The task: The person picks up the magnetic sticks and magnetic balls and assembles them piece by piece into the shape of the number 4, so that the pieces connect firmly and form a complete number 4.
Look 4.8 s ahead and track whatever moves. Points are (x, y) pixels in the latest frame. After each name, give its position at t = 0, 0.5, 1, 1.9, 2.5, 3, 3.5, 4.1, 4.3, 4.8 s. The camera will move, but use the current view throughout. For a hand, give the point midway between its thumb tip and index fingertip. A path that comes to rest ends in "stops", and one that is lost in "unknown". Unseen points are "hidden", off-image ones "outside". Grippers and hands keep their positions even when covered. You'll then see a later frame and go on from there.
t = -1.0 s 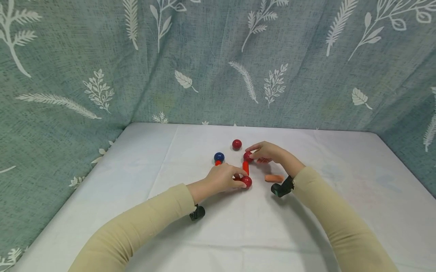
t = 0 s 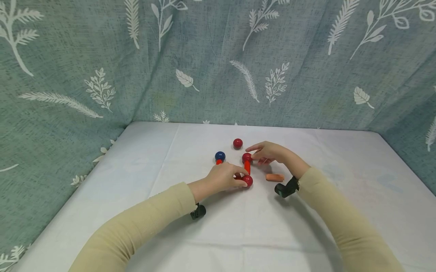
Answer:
peach magnetic stick: (275, 178) (275, 178) (275, 178) (265, 190) (254, 195) (247, 196) stops
right hand: (240, 154) (255, 162) (268, 178) (256, 191) (246, 194) (242, 197) (240, 197) (241, 197) (243, 194) (244, 152)

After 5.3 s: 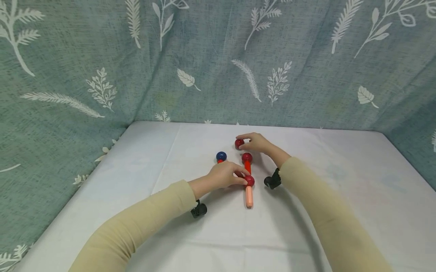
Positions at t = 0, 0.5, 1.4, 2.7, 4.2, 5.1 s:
red magnetic ball: (239, 144) (240, 144) (247, 144) (262, 197) (254, 214) (252, 214)
right hand: (230, 142) (230, 143) (235, 144) (252, 198) (245, 214) (245, 213)

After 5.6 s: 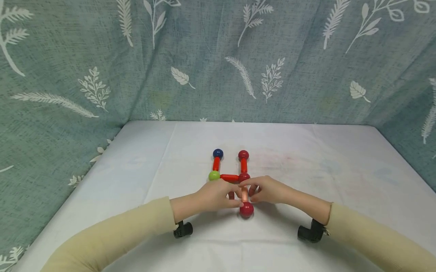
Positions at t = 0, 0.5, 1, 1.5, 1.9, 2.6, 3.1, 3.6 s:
left hand: (235, 201) (241, 211) (236, 208) (236, 209) (235, 208) (208, 174) (213, 175) (215, 173)
right hand: (237, 194) (235, 194) (236, 192) (235, 190) (235, 190) (239, 178) (237, 172) (237, 172)

